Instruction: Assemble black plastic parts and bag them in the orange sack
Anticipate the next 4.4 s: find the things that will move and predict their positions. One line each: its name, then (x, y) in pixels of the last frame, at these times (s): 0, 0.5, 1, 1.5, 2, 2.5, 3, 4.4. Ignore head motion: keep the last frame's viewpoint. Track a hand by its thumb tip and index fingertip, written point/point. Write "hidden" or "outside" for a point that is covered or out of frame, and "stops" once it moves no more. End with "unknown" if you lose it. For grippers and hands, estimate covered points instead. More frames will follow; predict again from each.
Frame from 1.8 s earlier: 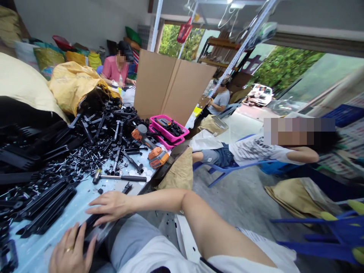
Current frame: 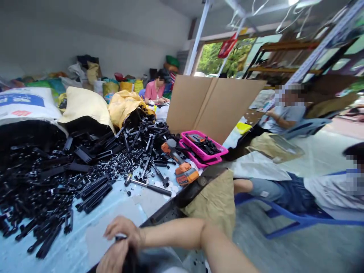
black hinged plastic assembly: (127, 254) (106, 197) (97, 206) stops
black ribbed plastic base: hidden hidden (91, 141) (119, 207) (123, 215) (127, 215) (128, 217) (106, 198)
short black plastic link: hidden hidden hidden (39, 185) (76, 224) hidden hidden (98, 201)
right hand: (117, 237)/(111, 230) (120, 170)/(118, 166) (96, 144)/(95, 141) (119, 227)/(116, 218) (121, 222)/(117, 209) (122, 226)/(120, 210) (122, 225)/(121, 209) (107, 206)/(102, 193)

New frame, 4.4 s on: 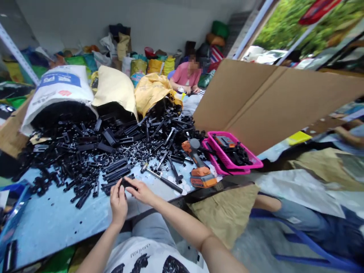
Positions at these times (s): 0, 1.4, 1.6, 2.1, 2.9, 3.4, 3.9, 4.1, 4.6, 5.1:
black ribbed plastic base: (126, 183) (135, 198) (136, 198) (126, 199) (124, 201) (126, 200) (126, 200) (125, 201) (126, 201) (131, 201)
black forked plastic arm: hidden hidden (151, 182) (146, 197) (143, 199) (149, 197) stops
short black plastic link: (121, 184) (130, 198) hidden hidden hidden (117, 213) (117, 213) (114, 211) (114, 215) hidden
left hand: (121, 186)/(120, 179) (129, 193)/(129, 188) (137, 197)/(138, 190) (142, 202)/(137, 191) (139, 206)/(134, 197) (138, 160)/(139, 162) (111, 187)/(113, 184) (108, 201)/(112, 198) (111, 201)/(116, 198) (140, 208)/(135, 194)
right hand: (126, 189)/(124, 177) (141, 202)/(144, 196) (154, 190)/(158, 187) (146, 202)/(150, 197) (142, 200)/(144, 196) (148, 165)/(149, 163) (140, 178)/(142, 175) (138, 192)/(139, 191) (137, 196)/(137, 195) (141, 202)/(137, 195)

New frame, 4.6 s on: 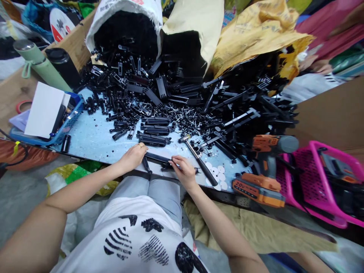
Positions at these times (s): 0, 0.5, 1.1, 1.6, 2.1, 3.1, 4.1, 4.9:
black ribbed plastic base: (158, 159) (161, 162) (162, 161) (162, 161) (148, 159) (157, 164) (145, 235) (158, 217)
black forked plastic arm: (171, 169) (179, 168) (177, 166) (176, 167) (185, 166) (173, 170) (170, 242) hidden
left hand: (144, 151)/(148, 151) (167, 172)/(168, 158) (168, 171)/(165, 160) (167, 174)/(166, 162) (152, 166)/(148, 165) (163, 162)/(156, 159) (137, 224)/(139, 221) (144, 227)/(161, 207)
right hand: (172, 161)/(171, 161) (171, 169)/(170, 160) (174, 169)/(170, 159) (173, 172)/(169, 162) (151, 165)/(147, 153) (175, 174)/(184, 172) (178, 239)/(174, 227) (172, 205)/(161, 185)

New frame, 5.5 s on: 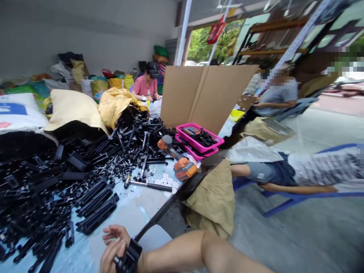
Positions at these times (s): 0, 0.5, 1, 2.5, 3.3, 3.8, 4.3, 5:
black ribbed plastic base: (129, 256) (118, 230) (100, 228) (82, 232) stops
black ribbed plastic base: hidden hidden hidden (125, 227) (112, 217) (107, 216) (107, 214) (112, 230)
right hand: (118, 245)/(107, 228) (103, 195)/(103, 187) (88, 200)/(85, 191) (123, 227)/(114, 231) (111, 226)/(103, 212) (106, 227)/(99, 209) (109, 221)/(102, 206) (146, 170)/(147, 157)

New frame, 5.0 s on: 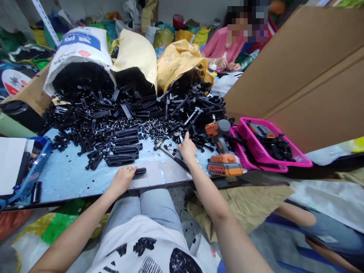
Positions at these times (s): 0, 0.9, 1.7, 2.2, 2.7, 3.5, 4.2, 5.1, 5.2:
small hammer: (172, 156) (172, 156) (172, 156) (172, 156) (172, 156) (172, 156) (172, 156) (165, 168) (164, 177)
black ribbed plastic base: (136, 172) (133, 176) (137, 175) (137, 175) (135, 175) (137, 175) (128, 178) (135, 175) (136, 176)
black forked plastic arm: (182, 140) (150, 177) (160, 176) (160, 176) (160, 176) (160, 173) (162, 172) (156, 172) (160, 170)
left hand: (132, 173)/(137, 169) (147, 183)/(144, 170) (150, 136)/(152, 138) (129, 151)/(129, 153) (123, 171)/(121, 171) (146, 183)/(145, 170) (130, 186)/(127, 188) (145, 186)/(142, 171) (145, 187)/(142, 171)
right hand: (181, 144)/(189, 133) (152, 180)/(156, 176) (163, 147)/(164, 144) (158, 131)/(157, 130) (157, 135)/(158, 134) (147, 174)/(146, 172) (128, 182)/(123, 172) (176, 181)/(177, 187) (175, 186)/(179, 193)

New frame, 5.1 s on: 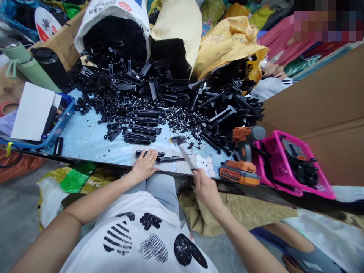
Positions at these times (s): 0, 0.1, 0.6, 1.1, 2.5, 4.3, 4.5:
small hammer: (187, 158) (182, 165) (206, 146) stops
black ribbed plastic base: (150, 155) (150, 156) (154, 155) (148, 196) (163, 188) (139, 149) (142, 149)
black forked plastic arm: (172, 159) (176, 158) (166, 158) (163, 200) hidden hidden hidden
left hand: (159, 168)/(159, 154) (159, 169)/(159, 154) (154, 164)/(157, 153) (143, 181)/(142, 183) (169, 204)/(170, 177) (142, 152)/(140, 137) (158, 128)/(151, 119)
right hand: (195, 172)/(192, 178) (191, 176)/(191, 183) (168, 163)/(174, 156) (169, 205)/(170, 189) (168, 156)/(151, 143) (227, 135)/(251, 129) (239, 136)/(249, 138)

